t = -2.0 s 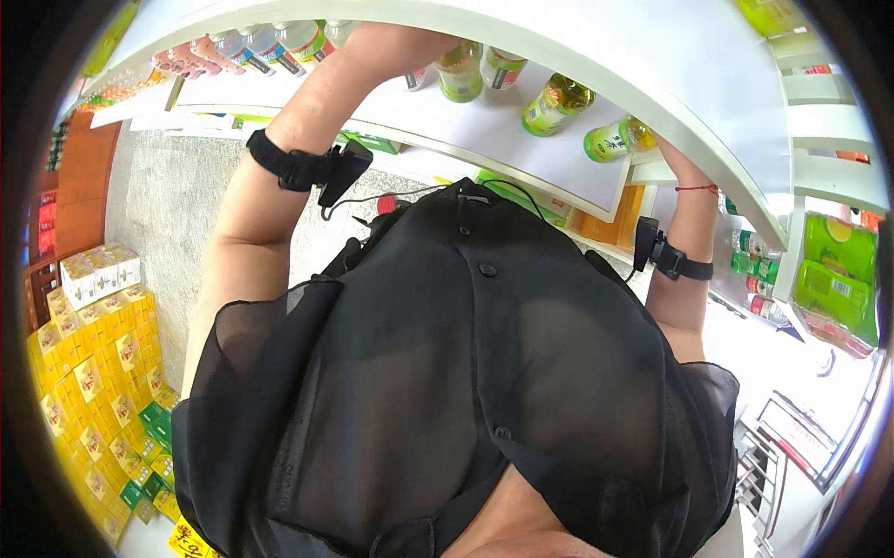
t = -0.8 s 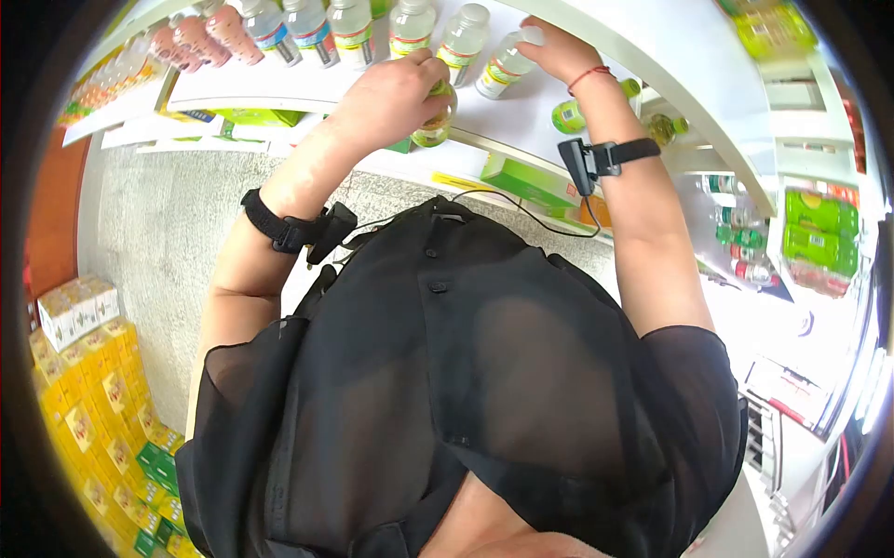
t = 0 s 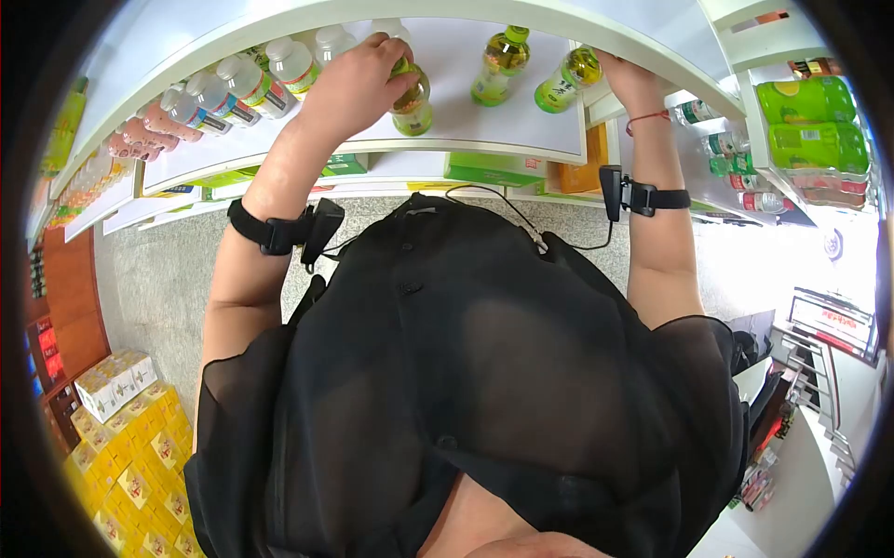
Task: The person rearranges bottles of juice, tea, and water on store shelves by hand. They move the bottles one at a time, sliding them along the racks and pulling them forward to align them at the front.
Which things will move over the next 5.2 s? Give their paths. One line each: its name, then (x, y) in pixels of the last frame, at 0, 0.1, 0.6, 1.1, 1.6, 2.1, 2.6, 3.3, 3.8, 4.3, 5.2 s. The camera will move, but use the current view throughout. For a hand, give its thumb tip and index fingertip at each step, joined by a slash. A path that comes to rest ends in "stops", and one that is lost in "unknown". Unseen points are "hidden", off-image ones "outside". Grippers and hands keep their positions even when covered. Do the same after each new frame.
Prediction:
green tea bottle: (409, 98) (424, 88) (443, 68) stops
green tea bottle: (500, 67) (500, 67) (500, 67) (500, 67) (500, 67) (500, 67) (500, 67) (500, 67) (494, 66) (507, 66) (523, 67)
green tea bottle: (567, 80) (567, 80) (597, 89) (617, 97) (612, 95) (594, 87) (591, 86) stops
left hand: (411, 74)/(403, 58) (426, 61)/(421, 45) (457, 40)/(446, 29) (461, 38)/(452, 26) (456, 33)/(446, 16) (463, 58)/(435, 25) (459, 121)/(441, 95) (498, 124)/(473, 95) (507, 102)/(466, 81) (512, 100)/(489, 79) (525, 104)/(498, 73)
right hand: (584, 41)/(596, 31) (599, 51)/(612, 45) (594, 53)/(604, 38) (609, 66)/(620, 47) (601, 61)/(612, 45) (570, 120)/(587, 101) (562, 114)/(578, 99) stops

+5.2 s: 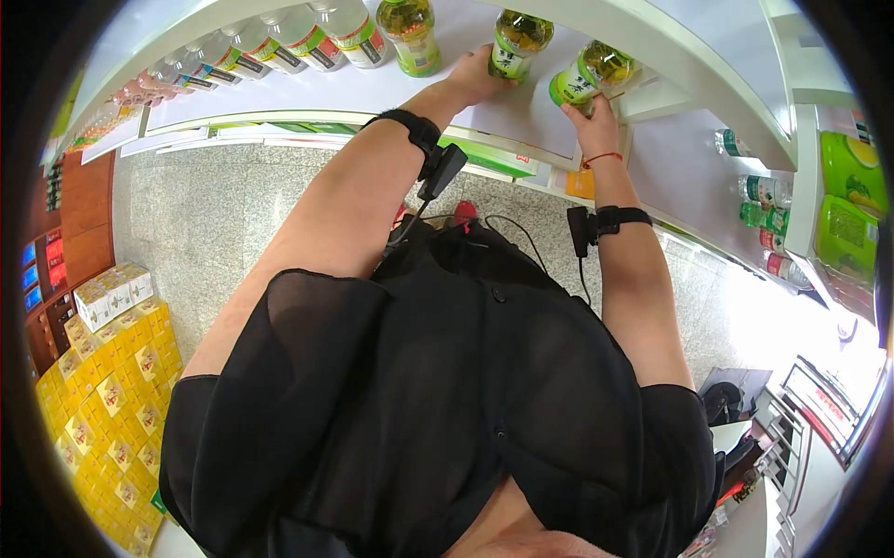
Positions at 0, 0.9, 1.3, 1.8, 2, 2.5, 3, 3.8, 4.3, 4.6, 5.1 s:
green tea bottle: (411, 35) (411, 35) (411, 35) (422, 30) (426, 32) (430, 30) (447, 29) stops
left hand: (517, 89)/(495, 49) (522, 88)/(494, 50) (452, 96)/(416, 72) (436, 66)/(407, 42) (451, 68)/(417, 41) (450, 70)/(418, 40) (455, 66)/(429, 36) (458, 67)/(435, 39) stops

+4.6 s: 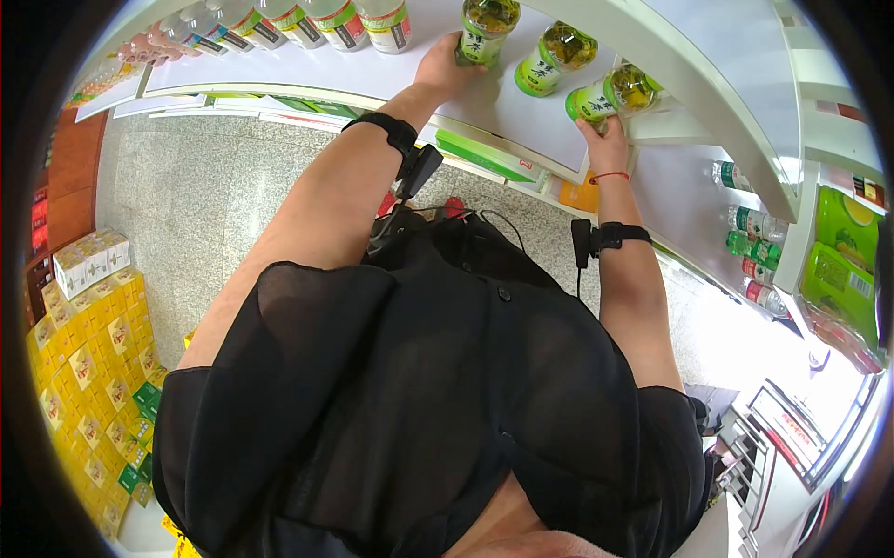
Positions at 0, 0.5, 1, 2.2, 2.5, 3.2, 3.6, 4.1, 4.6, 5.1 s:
cloudy drink bottle with white cap and yellow label: (386, 24) (386, 24) (386, 24) (386, 24) (389, 14) (410, 8) (408, 6) (416, 6) stops
left hand: (482, 71)/(462, 35) (486, 71)/(464, 38) (436, 98)/(432, 56) (280, 121)/(289, 89) stops

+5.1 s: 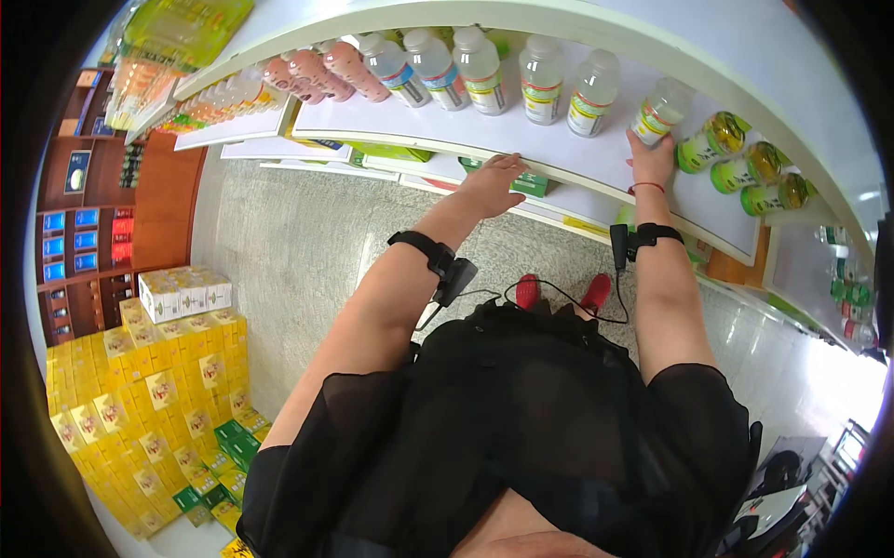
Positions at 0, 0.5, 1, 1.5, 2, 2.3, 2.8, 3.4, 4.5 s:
cloudy drink bottle with white cap and yellow label: (659, 113) (662, 114) (651, 129) (648, 128) (656, 114) (660, 110) (659, 109) (663, 114) (663, 118)
left hand: (519, 199)/(523, 165) (520, 200)/(524, 165) (515, 196)/(523, 165) (513, 202)/(522, 167) (480, 188)/(492, 153) (476, 191)/(490, 154) unknown
right hand: (628, 131)/(656, 128) (628, 133)/(656, 129) (629, 133)/(655, 131) (630, 134)/(660, 129) (631, 135)/(663, 131) (634, 134)/(664, 131) (635, 134)/(664, 132) (622, 149)/(659, 149) (583, 121)/(619, 116)

